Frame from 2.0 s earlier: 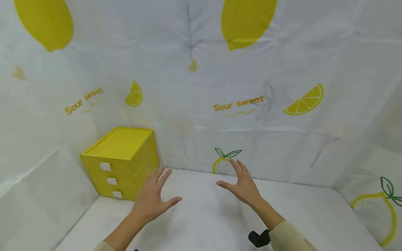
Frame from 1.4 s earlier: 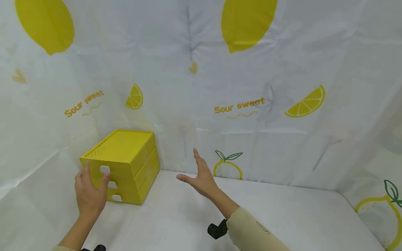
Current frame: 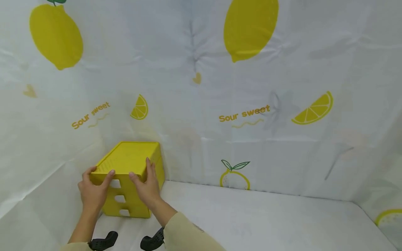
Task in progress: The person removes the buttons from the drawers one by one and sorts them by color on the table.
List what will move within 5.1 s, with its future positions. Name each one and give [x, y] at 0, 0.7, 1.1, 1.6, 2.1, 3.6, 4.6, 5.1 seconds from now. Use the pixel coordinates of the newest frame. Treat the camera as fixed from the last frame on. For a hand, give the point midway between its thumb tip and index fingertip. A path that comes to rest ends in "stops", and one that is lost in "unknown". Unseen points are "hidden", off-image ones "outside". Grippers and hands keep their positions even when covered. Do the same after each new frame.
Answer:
yellow three-drawer cabinet: [129, 177] [139, 180] [147, 183] [168, 185] [196, 189] [243, 185] stops
yellow drawer with white handle: [117, 182] [131, 187] [140, 190] [161, 193] [195, 195] [245, 192] stops
yellow drawer with white handle: [121, 199] [134, 204] [142, 206] [164, 210] [196, 213] [243, 210] stops
left hand: [106, 170] [118, 174] [127, 175] [147, 178] [178, 182] [224, 181] [250, 194] [250, 197]
right hand: [143, 165] [161, 172] [171, 175] [193, 177] [224, 179] [281, 176] stops

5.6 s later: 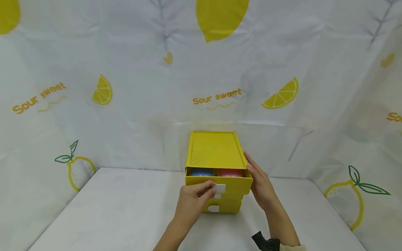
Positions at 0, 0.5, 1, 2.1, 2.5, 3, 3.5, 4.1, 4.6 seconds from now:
yellow drawer with white handle: [219, 183] [219, 187] [220, 193] [222, 197] stops
pink button with white base: [231, 174] [231, 174] [231, 174] [231, 174] [239, 197] [240, 195] [242, 196] [244, 193] [244, 190]
left hand: [222, 189] [222, 199] [224, 210] [234, 187] [244, 185] [246, 187] [246, 190] [248, 190] [249, 185]

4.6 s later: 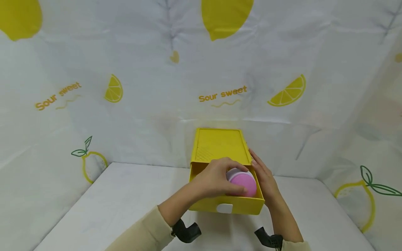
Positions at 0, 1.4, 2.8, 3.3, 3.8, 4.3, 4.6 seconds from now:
pink button with white base: [242, 183] [166, 160] [176, 181] [176, 181] [180, 176] [184, 173] [184, 172]
left hand: [252, 182] [168, 156] [176, 176] [180, 180] [185, 175] [188, 173] [187, 172]

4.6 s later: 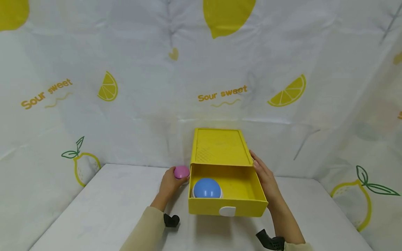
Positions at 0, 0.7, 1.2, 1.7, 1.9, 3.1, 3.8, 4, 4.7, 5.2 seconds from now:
blue button with white base: [207, 190] [207, 190] [207, 190] [207, 190] [209, 190] [210, 187] [204, 180] [191, 177] [165, 176] [172, 183]
left hand: [185, 173] [193, 155] [216, 171] [225, 183] [225, 188] [223, 189] [214, 172] [198, 167] [167, 167] [174, 175]

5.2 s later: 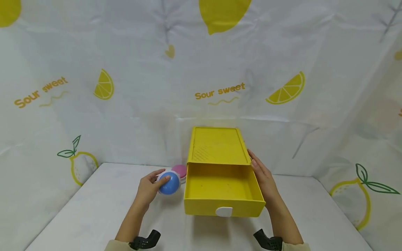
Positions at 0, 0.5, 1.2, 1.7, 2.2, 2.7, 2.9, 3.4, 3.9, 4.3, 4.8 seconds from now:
yellow drawer with white handle: [223, 193] [223, 193] [223, 193] [223, 193] [223, 193] [223, 193] [223, 193] [223, 193] [221, 188] [220, 178] [219, 172]
blue button with white base: [168, 183] [175, 191] [176, 192] stops
left hand: [171, 174] [177, 182] [182, 192] [183, 191] [181, 176] [189, 185] [206, 202] [225, 214] [222, 203] [219, 183] [218, 176]
right hand: [256, 156] [256, 156] [256, 156] [256, 156] [256, 156] [256, 156] [256, 156] [256, 156] [256, 155] [255, 155] [246, 161]

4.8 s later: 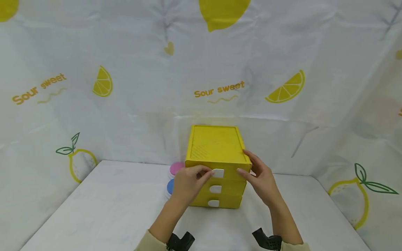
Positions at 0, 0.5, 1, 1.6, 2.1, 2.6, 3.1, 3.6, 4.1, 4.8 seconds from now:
yellow drawer with white handle: [217, 188] [217, 188] [217, 188] [216, 191] [217, 195] [218, 200] [219, 208] stops
left hand: [216, 174] [214, 184] [218, 190] [217, 194] [217, 203] [217, 212] [218, 226] [231, 204] [243, 203] [243, 203]

